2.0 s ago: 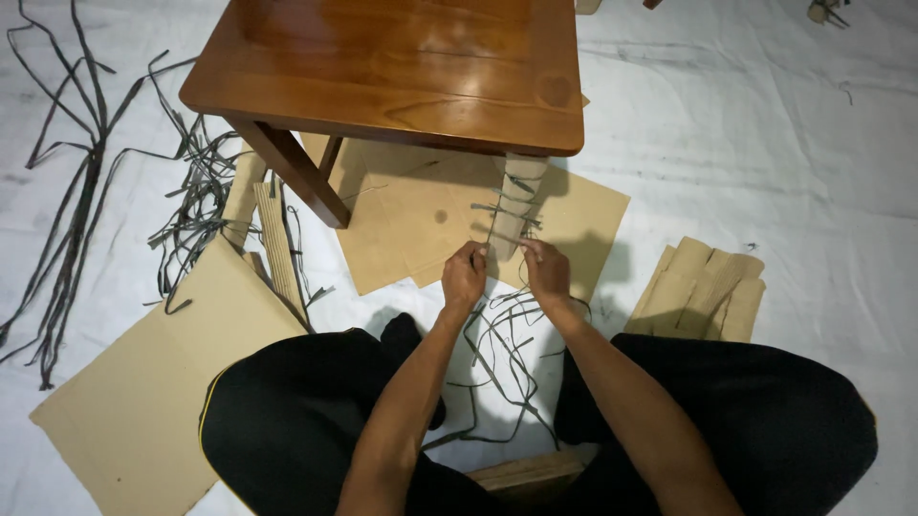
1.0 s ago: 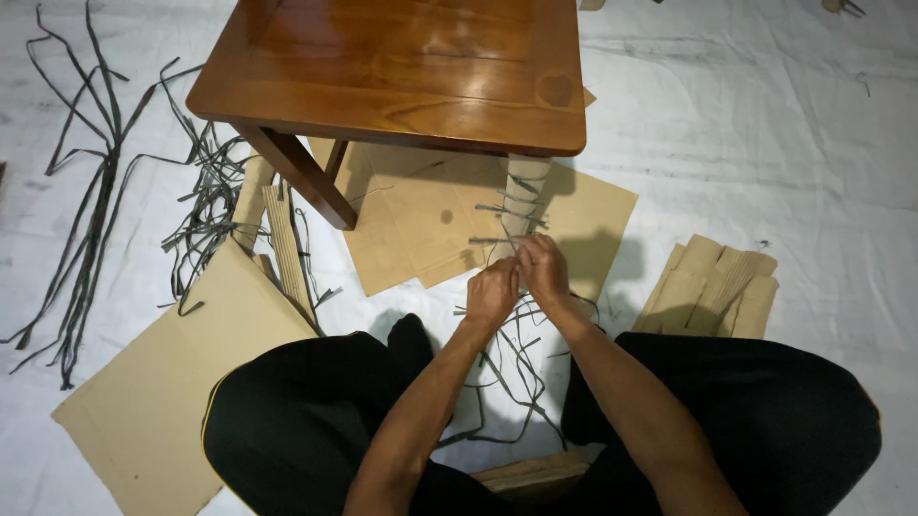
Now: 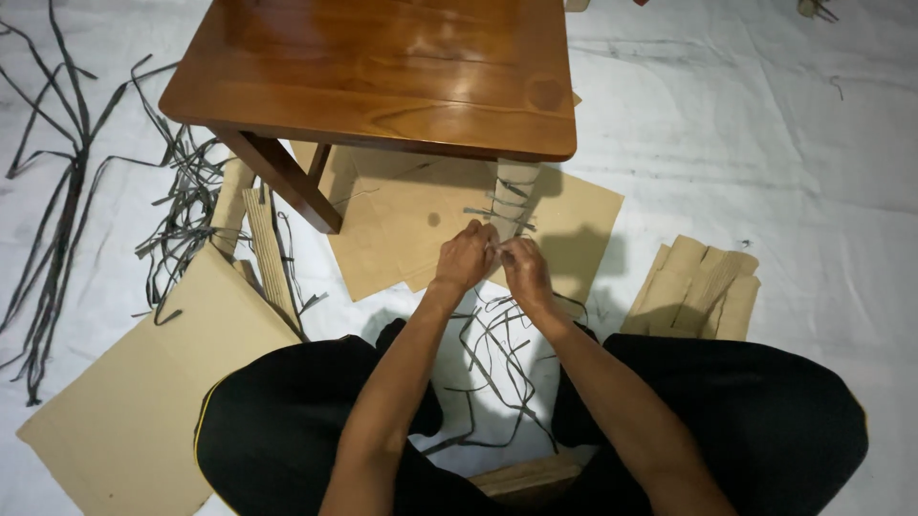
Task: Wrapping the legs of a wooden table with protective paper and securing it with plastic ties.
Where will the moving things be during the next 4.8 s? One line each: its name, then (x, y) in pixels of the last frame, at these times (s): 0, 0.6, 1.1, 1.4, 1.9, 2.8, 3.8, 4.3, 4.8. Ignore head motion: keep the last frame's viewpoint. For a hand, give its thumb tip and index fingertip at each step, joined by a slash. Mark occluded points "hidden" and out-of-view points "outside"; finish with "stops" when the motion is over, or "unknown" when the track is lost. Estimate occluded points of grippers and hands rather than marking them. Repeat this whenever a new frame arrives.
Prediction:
dark plastic tie: (498, 247) (497, 246) (495, 240) (500, 238) (503, 228) stops
left hand: (490, 250)/(491, 243) (497, 244)/(498, 249) (477, 234)/(476, 236) (467, 230)/(468, 235) (459, 220)/(459, 225) (460, 220)/(458, 225) (495, 232)/(489, 232) (481, 232)/(479, 233) (493, 234)/(490, 231)
right hand: (499, 253)/(498, 250) (497, 251)/(500, 249) (509, 243)/(510, 243) (514, 242)/(515, 242) (535, 236)/(535, 239) (522, 227)/(526, 233) (522, 230)/(521, 241) stops

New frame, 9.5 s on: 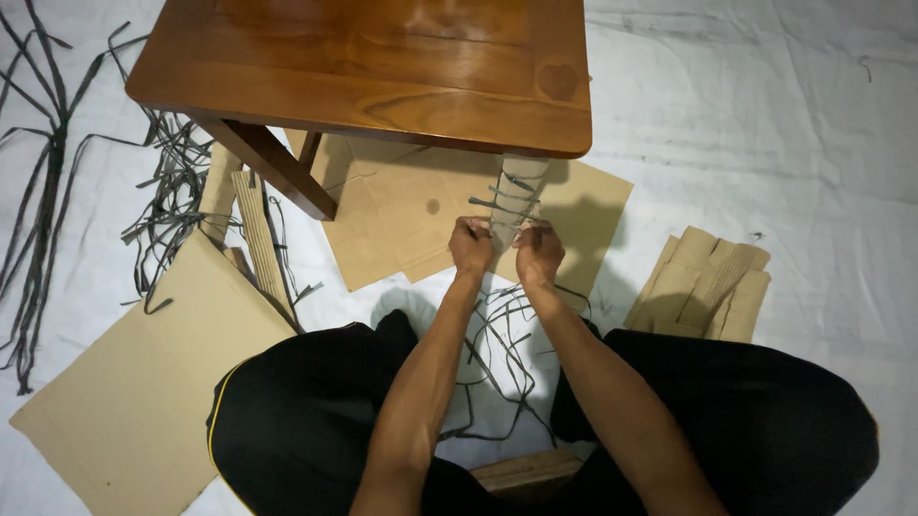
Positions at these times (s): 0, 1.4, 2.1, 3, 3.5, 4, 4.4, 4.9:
dark plastic tie: (509, 211) (509, 211) (509, 211) (496, 200) stops
left hand: (482, 227)/(481, 227) (456, 321)/(448, 314) (470, 262)/(457, 247) (477, 187)/(476, 189) (465, 183)/(465, 190) (467, 179)/(467, 186) stops
right hand: (519, 234)/(518, 236) (533, 283)/(529, 284) (562, 239)/(567, 234) (517, 202)/(520, 211) (521, 204)/(523, 215) (515, 203)/(522, 203) (507, 207)/(517, 202) (507, 203)/(516, 210)

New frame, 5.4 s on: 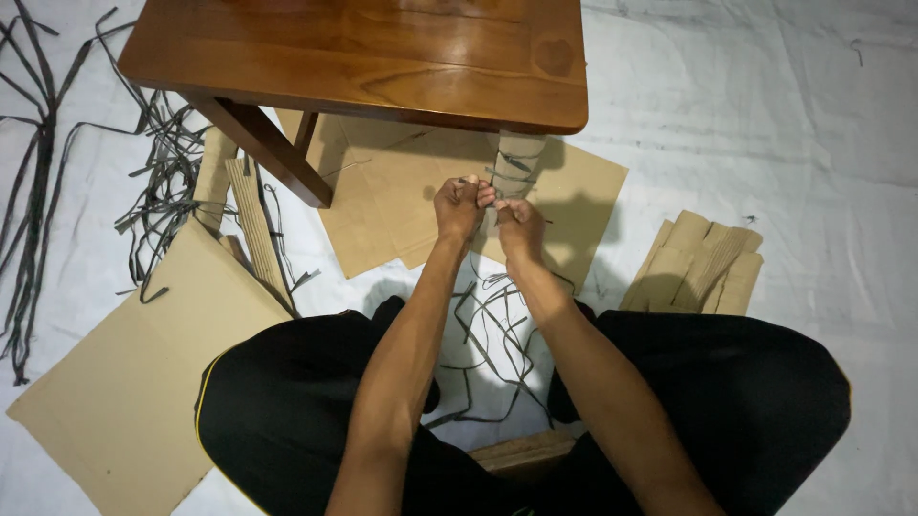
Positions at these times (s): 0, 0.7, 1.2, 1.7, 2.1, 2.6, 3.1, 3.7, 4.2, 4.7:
left hand: (471, 176)/(472, 183) (493, 203)/(493, 198) (494, 200)/(495, 196) (498, 204)/(499, 205) (494, 202)/(493, 201) (488, 202)/(495, 200) (489, 201)/(488, 204) (492, 208)/(492, 205) (488, 207)/(491, 204) (483, 200)/(486, 196)

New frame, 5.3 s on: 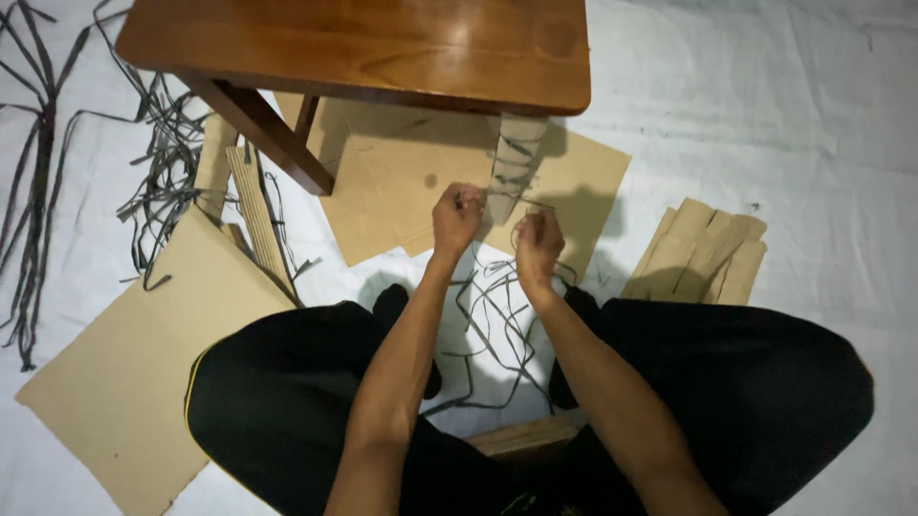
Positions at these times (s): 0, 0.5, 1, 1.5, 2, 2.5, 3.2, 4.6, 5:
dark plastic tie: hidden (485, 300) (491, 278) (473, 276) (480, 246) (509, 207) (508, 205) (491, 227) (490, 227)
left hand: (477, 199)/(475, 199) (467, 315)/(462, 307) (488, 270)/(487, 266) (447, 254)/(451, 249) (474, 242)/(477, 235) (472, 212)/(477, 195) (488, 180)/(487, 174) (475, 228)/(472, 224) (475, 229)/(475, 232)
right hand: (525, 214)/(522, 225) (539, 277)/(539, 282) (496, 275)/(491, 274) (498, 290)/(499, 294) (482, 248)/(480, 254) (552, 221)/(543, 225) (534, 186)/(534, 189) (509, 220)/(501, 219) (508, 228)/(500, 219)

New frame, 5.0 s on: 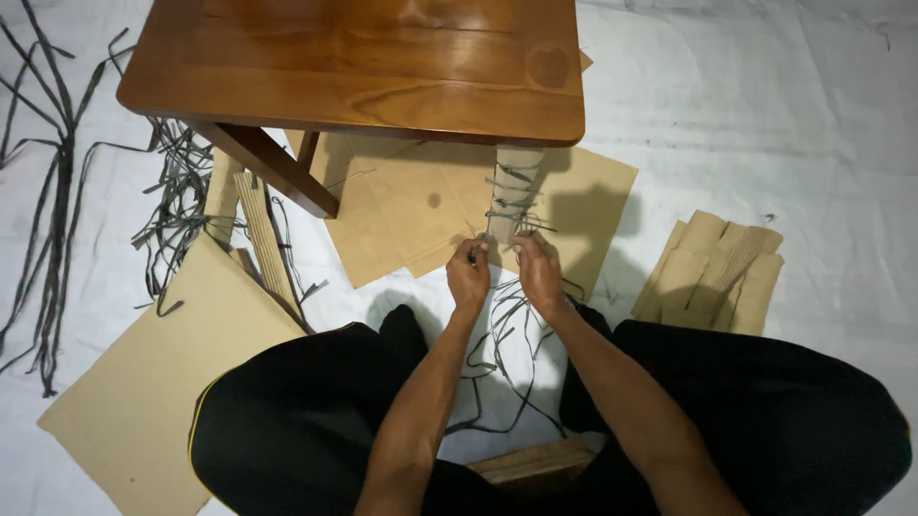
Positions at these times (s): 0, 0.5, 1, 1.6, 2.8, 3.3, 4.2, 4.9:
dark plastic tie: (499, 244) (497, 252) (492, 250) (491, 243) (502, 239) (505, 229) stops
left hand: (483, 246)/(484, 249) (489, 260)/(491, 261) (493, 260)/(496, 264) (485, 246)/(491, 235) (502, 242)/(503, 238) (481, 228)/(481, 224) (481, 230)/(480, 224) (494, 231)/(488, 233)
right hand: (517, 245)/(509, 236) (505, 239)/(502, 238) (495, 253)/(489, 241) (500, 245)/(497, 242) (504, 240)/(505, 244) (527, 228)/(524, 234) (518, 224)/(515, 227) (513, 224)/(513, 229)

